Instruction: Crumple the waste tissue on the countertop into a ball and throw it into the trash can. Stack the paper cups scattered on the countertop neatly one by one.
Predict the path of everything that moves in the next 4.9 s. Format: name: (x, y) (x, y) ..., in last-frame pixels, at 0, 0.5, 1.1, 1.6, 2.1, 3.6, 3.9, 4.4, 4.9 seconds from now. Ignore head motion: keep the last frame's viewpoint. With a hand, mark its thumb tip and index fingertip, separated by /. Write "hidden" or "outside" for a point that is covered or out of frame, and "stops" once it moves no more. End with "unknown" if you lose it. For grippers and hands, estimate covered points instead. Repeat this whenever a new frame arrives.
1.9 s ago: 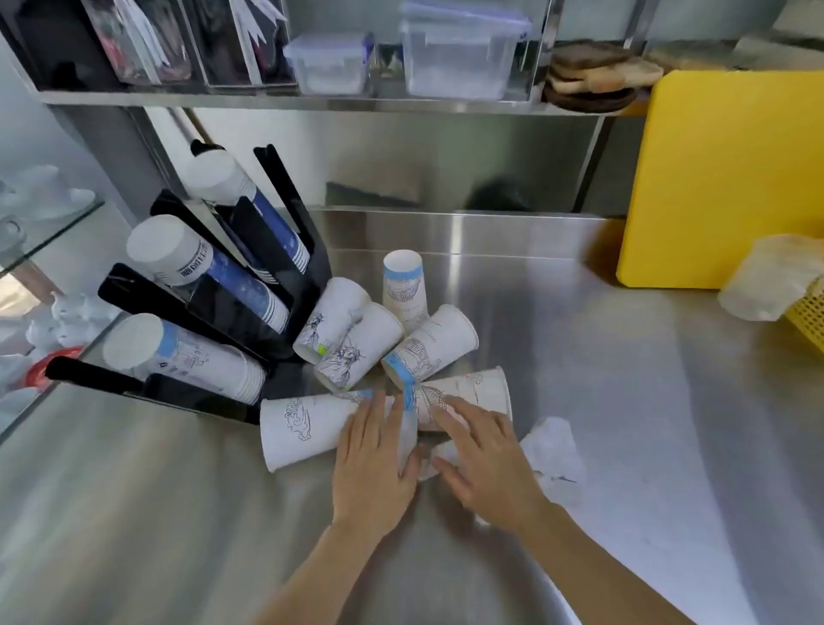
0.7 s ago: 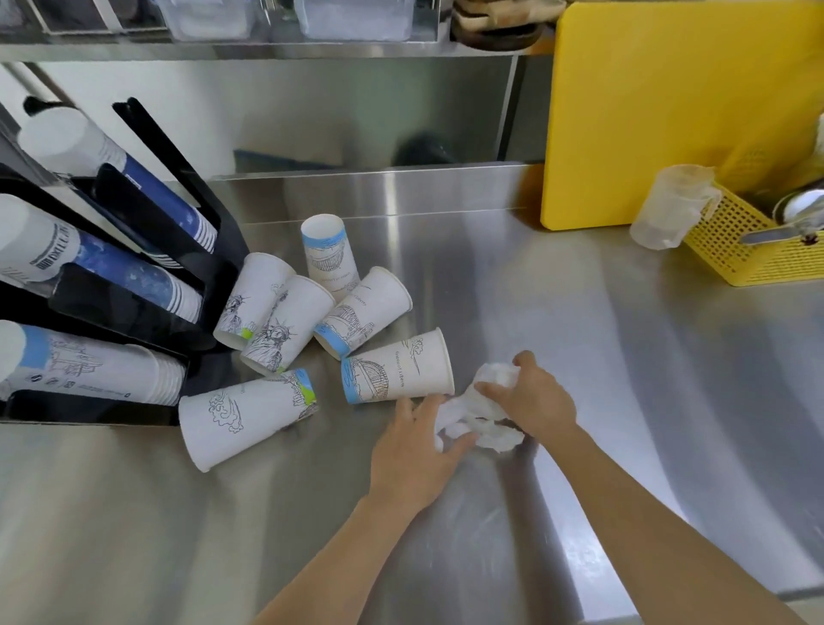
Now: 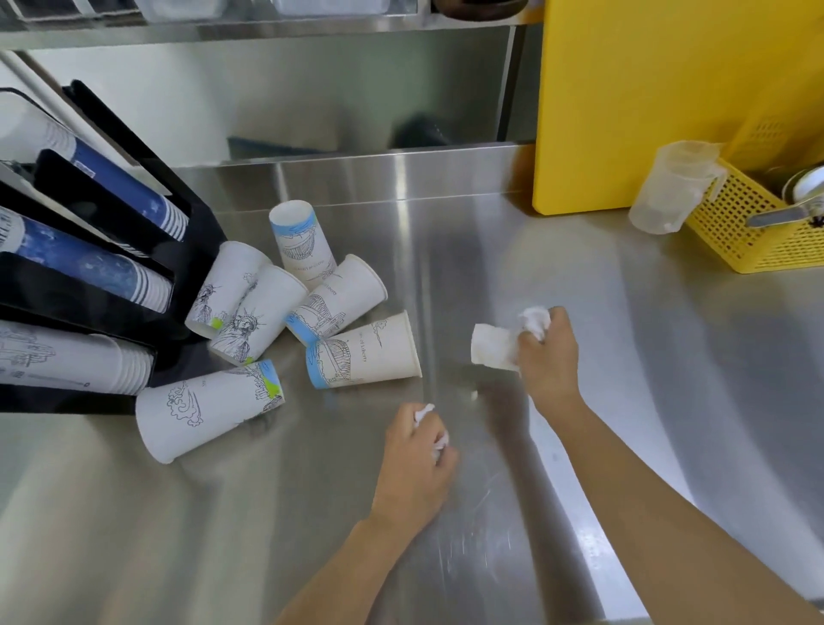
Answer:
white tissue: (431, 428) (358, 466) outside outside hidden hidden hidden hidden hidden
white tissue: (506, 341) (485, 381) outside outside hidden hidden hidden hidden hidden
white paper cup with blue and green band: (209, 407) (209, 407) (209, 407) (209, 407) (209, 407) (209, 407) (190, 412) (208, 396) (188, 396)
left hand: (444, 439)/(441, 451) (337, 421)/(337, 422) outside outside outside outside (145, 430)/(93, 405) (192, 418)/(164, 386) (204, 430)/(152, 395)
right hand: (532, 332)/(530, 328) (483, 349)/(501, 365) (92, 595)/outside outside outside outside (164, 447)/(146, 346) (208, 438)/(217, 364) (171, 453)/(196, 370)

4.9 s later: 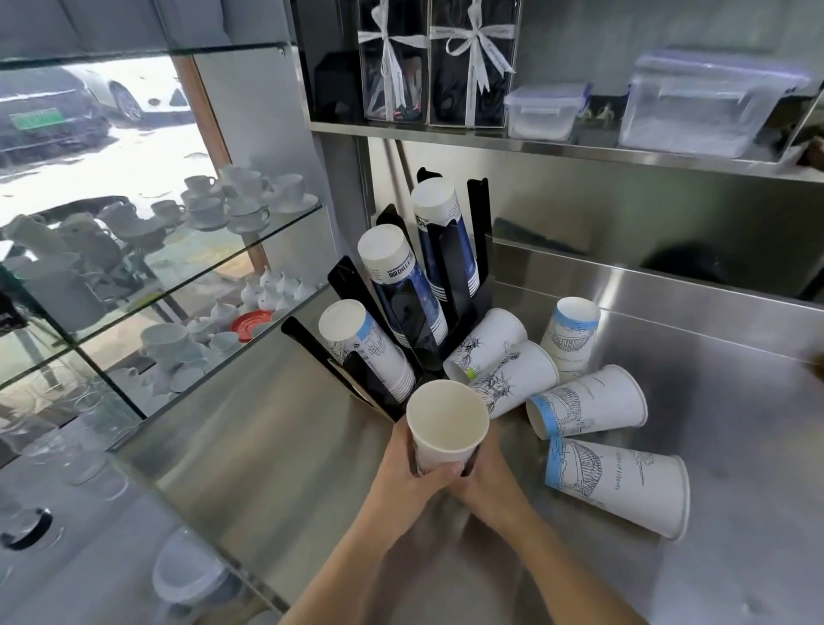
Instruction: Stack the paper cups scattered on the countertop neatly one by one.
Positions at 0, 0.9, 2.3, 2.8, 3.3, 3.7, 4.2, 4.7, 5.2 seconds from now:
white paper cup with blue band: (618, 482) (602, 468) (451, 371) (442, 405) (444, 413) (444, 413) (444, 413) (444, 413) hidden
white paper cup with blue band: (588, 403) (588, 403) (588, 403) (588, 403) (598, 398) (593, 398) (616, 354) (509, 299) (451, 402)
left hand: (464, 469)/(435, 415) (589, 444)/(573, 396) (455, 389)/(426, 327) (453, 441)/(443, 394) (584, 422)/(569, 363) (583, 426)/(566, 385) (634, 365)/(597, 333) (533, 294)/(508, 219) (438, 387)/(418, 373)
right hand: (423, 470)/(459, 409) (570, 450)/(607, 395) (446, 365)/(448, 378) (438, 422)/(445, 412) (593, 402)/(622, 368) (622, 405)/(628, 396) (658, 339)/(663, 355) (541, 280)/(528, 253) (453, 422)/(437, 415)

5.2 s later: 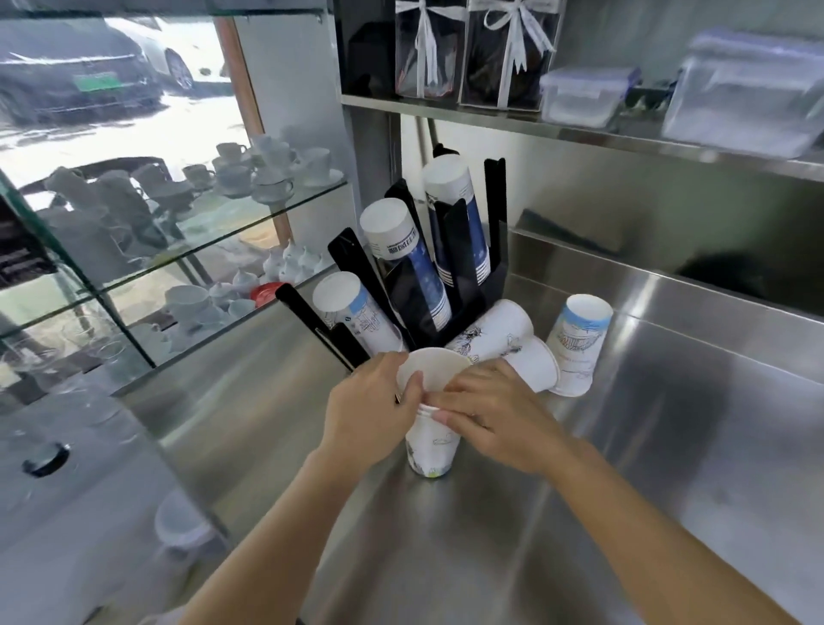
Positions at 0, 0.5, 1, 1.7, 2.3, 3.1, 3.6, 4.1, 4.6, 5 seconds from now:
white paper cup with Statue of Liberty drawing: (530, 366) (537, 351) (532, 364) (525, 298) (448, 357) (476, 385) stops
white paper cup with Statue of Liberty drawing: (493, 332) (493, 332) (493, 332) (493, 332) (493, 332) (493, 332) (486, 329) (487, 325) (503, 262) (506, 257)
left hand: (420, 369)/(407, 354) (533, 355)/(524, 326) (518, 377)/(510, 343) (537, 320)/(522, 234) (459, 373)/(436, 314) (445, 350)/(445, 337) (477, 354)/(470, 357) (472, 341)/(472, 352) (468, 282)/(458, 271) (460, 259)/(463, 286)
right hand: (432, 406)/(419, 399) (520, 355)/(532, 340) (537, 371)/(540, 369) (574, 277)/(588, 259) (457, 363)/(437, 343) (506, 367)/(513, 316) (490, 339)/(520, 305) (509, 311)/(520, 295) (539, 238)/(542, 227) (559, 214)/(558, 230)

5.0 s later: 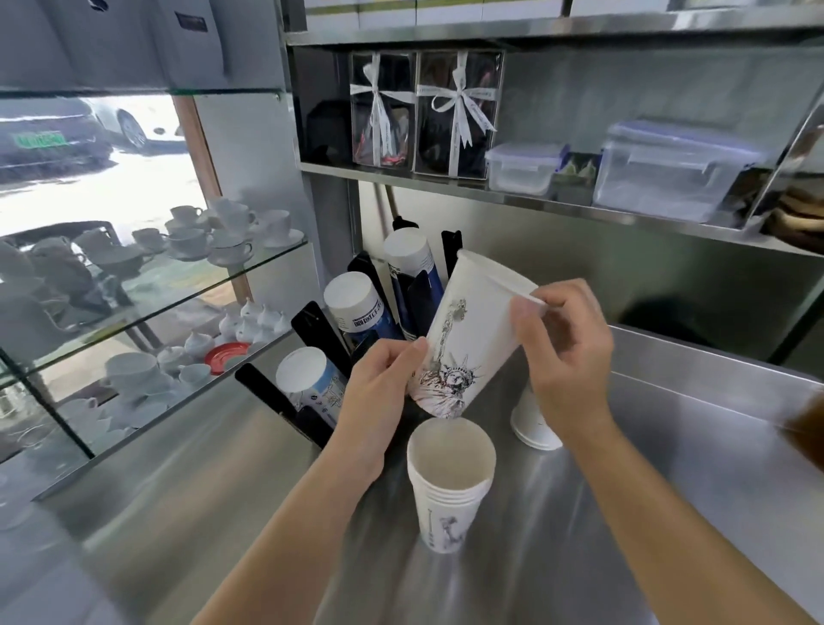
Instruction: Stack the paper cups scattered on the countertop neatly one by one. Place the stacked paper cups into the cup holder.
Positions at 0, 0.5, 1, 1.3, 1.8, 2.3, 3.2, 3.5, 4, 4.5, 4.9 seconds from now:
white paper cup with blue and green band: (448, 509) (452, 509) (455, 501) (482, 475) (561, 357) (566, 343) (555, 383) (545, 324) (429, 239) (272, 279) (277, 333)
white paper cup with Statue of Liberty drawing: (471, 335) (454, 441) (491, 420) hidden hidden hidden hidden hidden hidden hidden hidden
white paper cup with blue band and arch drawing: (534, 423) (534, 423) (534, 423) (534, 423) (534, 423) (534, 423) (551, 421) (536, 383) hidden hidden hidden
left hand: (427, 336)/(431, 361) (413, 440)/(423, 436) (434, 518)/(444, 446) (457, 551)/(475, 435) (589, 389)/(566, 317) (586, 350)/(565, 314) (528, 388)/(533, 394) (509, 342)/(516, 346) (318, 258)/(353, 290) (223, 282)/(265, 297) (234, 292)/(269, 309)
right hand: (518, 298)/(517, 312) (460, 463)/(471, 462) (482, 447)/(514, 452) (534, 409)/(520, 415) (603, 363)/(585, 361) (593, 361)/(566, 371) (524, 443)/(549, 399) (513, 400)/(548, 348) (355, 372)/(406, 293) (259, 384)/(302, 318) (274, 384)/(306, 321)

